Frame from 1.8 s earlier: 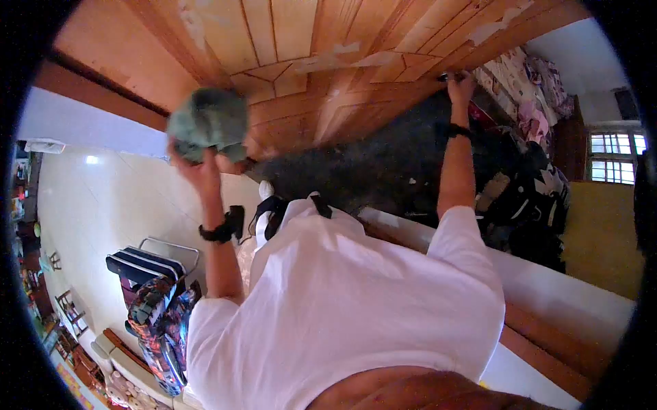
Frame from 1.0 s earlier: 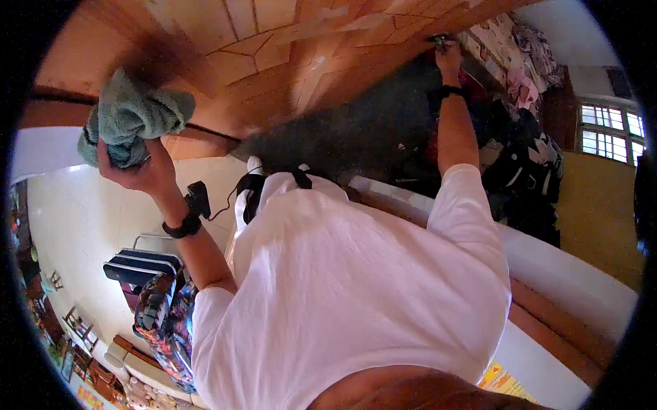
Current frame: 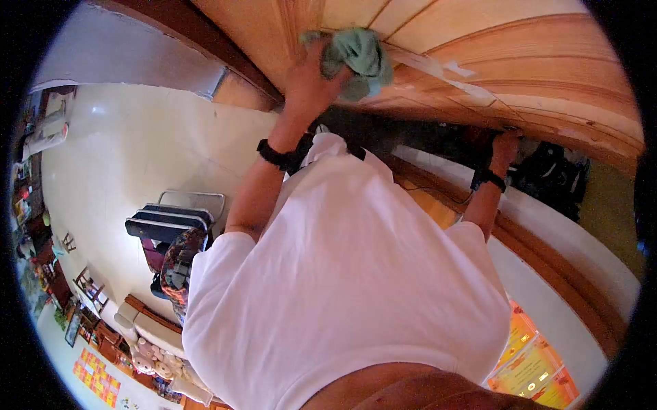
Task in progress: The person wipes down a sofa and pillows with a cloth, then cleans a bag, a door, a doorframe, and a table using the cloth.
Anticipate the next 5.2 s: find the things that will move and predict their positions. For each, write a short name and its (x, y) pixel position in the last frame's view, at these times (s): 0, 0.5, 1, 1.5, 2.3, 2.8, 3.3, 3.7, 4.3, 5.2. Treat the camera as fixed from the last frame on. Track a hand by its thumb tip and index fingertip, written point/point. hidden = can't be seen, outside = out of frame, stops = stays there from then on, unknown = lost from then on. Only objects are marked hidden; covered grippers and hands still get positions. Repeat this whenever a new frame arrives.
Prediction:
green cloth: (354, 61) (434, 87) (395, 68) (359, 98) (67, 117) (152, 87) (217, 111) (211, 96) (213, 119) (208, 109)
wooden panelled door: (447, 72) (468, 115) (469, 128) (450, 123) (420, 127) (412, 125) (406, 101) stops
left hand: (345, 65)/(324, 39) (425, 110)/(438, 81) (391, 83)/(386, 54) (353, 109)/(352, 82) (58, 124)/(44, 145) (133, 96)/(127, 100) (204, 106)/(204, 101) (188, 95)/(197, 86) (205, 138)/(200, 117) (205, 126)/(201, 108)
right hand: (502, 134)/(519, 132) (492, 156)/(498, 152) (481, 166)/(503, 169) (486, 182)/(502, 182) (478, 201)/(492, 205) (473, 210)/(485, 213) (437, 187)/(442, 180) (254, 126)/(250, 115) (217, 100)/(222, 98) (202, 128)/(211, 114)

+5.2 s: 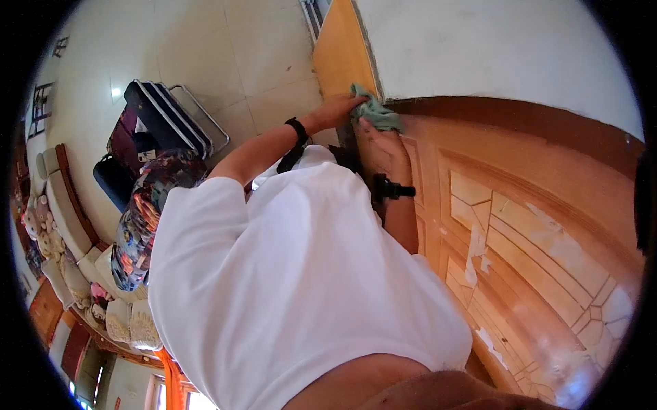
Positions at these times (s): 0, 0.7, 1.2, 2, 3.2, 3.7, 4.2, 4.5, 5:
green cloth: (374, 111) (379, 98) (362, 91) (342, 22) outside hidden hidden hidden hidden
left hand: (352, 115)/(366, 100) (360, 85)/(364, 70) (352, 89)/(349, 71) (338, 15)/(346, 22) outside unknown
right hand: (360, 121)/(366, 113) (392, 108)/(401, 112) (372, 112)/(363, 108) (335, 22)/(337, 27) outside unknown

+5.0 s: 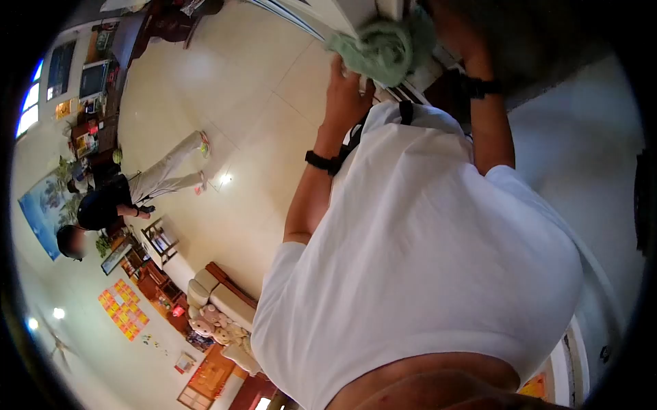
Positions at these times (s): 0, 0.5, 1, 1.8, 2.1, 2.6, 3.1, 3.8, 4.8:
green cloth: (385, 49) outside outside outside outside outside outside outside outside
left hand: (374, 82)/(367, 57) outside outside unknown
right hand: (430, 25)/outside outside outside outside unknown

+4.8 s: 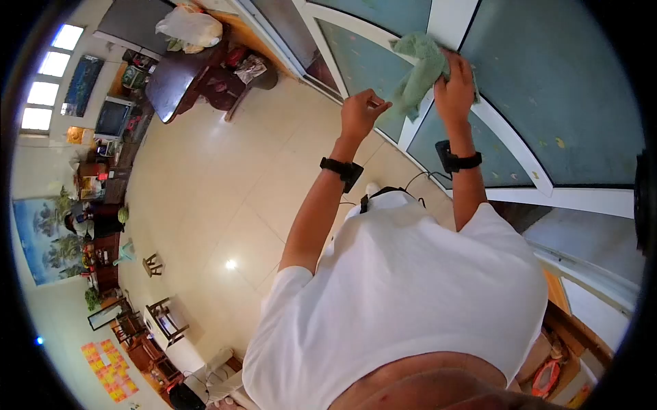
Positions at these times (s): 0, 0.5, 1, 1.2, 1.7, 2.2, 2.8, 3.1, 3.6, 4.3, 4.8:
green cloth: (423, 70) (426, 64) (415, 40) (423, 46) outside outside (345, 4) outside (338, 15) (313, 3) (354, 17)
left hand: (390, 105)/(380, 104) (429, 81)/(425, 76) (400, 38)/(401, 34) (397, 39)/(395, 34) outside outside (325, 4)/(320, 7) outside (313, 5)/(322, 6) (321, 47)/(330, 60) (325, 19)/(330, 14)
right hand: (442, 74)/(443, 52) (447, 72)/(451, 52) (467, 73)/(468, 67) (465, 76)/(464, 73) outside outside (382, 22)/(376, 9) outside (364, 28)/(372, 22) (323, 3)/outside (369, 15)/(388, 16)

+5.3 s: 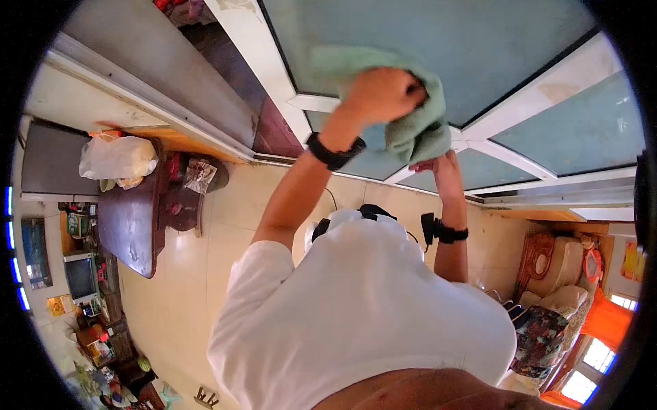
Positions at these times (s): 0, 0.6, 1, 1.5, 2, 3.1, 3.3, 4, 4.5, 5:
green cloth: (400, 102) (469, 140) (483, 148) (391, 123) (303, 107) (289, 95) (265, 69) (280, 73) (266, 22) (291, 68)
white-framed frosted glass sliding door: (385, 87) (385, 87) (385, 87) (390, 91) (342, 80) (328, 37) (297, 7) stops
left hand: (414, 95)/(405, 89) (463, 145)/(455, 141) (442, 153)/(435, 159) (351, 134)/(356, 139) (290, 132)/(291, 121) (278, 65)/(290, 69) (250, 35)/(280, 21) (280, 60)/(307, 56) (276, 22)/(305, 11) (289, 64)/(313, 49)
right hand: (439, 144)/(425, 144) (496, 156)/(492, 156) (503, 163)/(506, 150) (417, 129)/(419, 118) (293, 114)/(312, 96) (294, 114)/(312, 100) (277, 84)/(305, 68) (261, 79)/(290, 77) (257, 11)/(265, 15) (280, 70)/(295, 79)

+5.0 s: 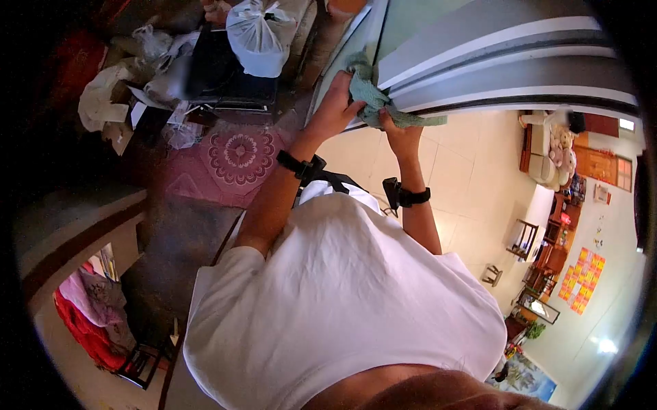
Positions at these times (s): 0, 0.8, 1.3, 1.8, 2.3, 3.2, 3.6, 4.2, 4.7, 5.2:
green cloth: (378, 99) (437, 82) (377, 102) (469, 91) (423, 108) (361, 126) (380, 93) (362, 95) (365, 96) (373, 90)
left hand: (360, 103)/(355, 72) (443, 62)/(440, 13) (380, 106)/(372, 65) (430, 78)/(430, 30) (385, 90)/(384, 49) (341, 120)/(337, 123) (366, 69)/(369, 59) (355, 125)/(367, 68) (364, 107)/(372, 67) (374, 100)/(381, 54)
right hand: (379, 110)/(394, 97) (480, 86)/(490, 73) (383, 117)/(390, 104) (503, 77)/(519, 67) (431, 91)/(449, 77) (382, 133)/(388, 116) (391, 132)/(398, 110) (373, 127)/(375, 109) (362, 110)/(367, 94) (375, 111)/(389, 105)

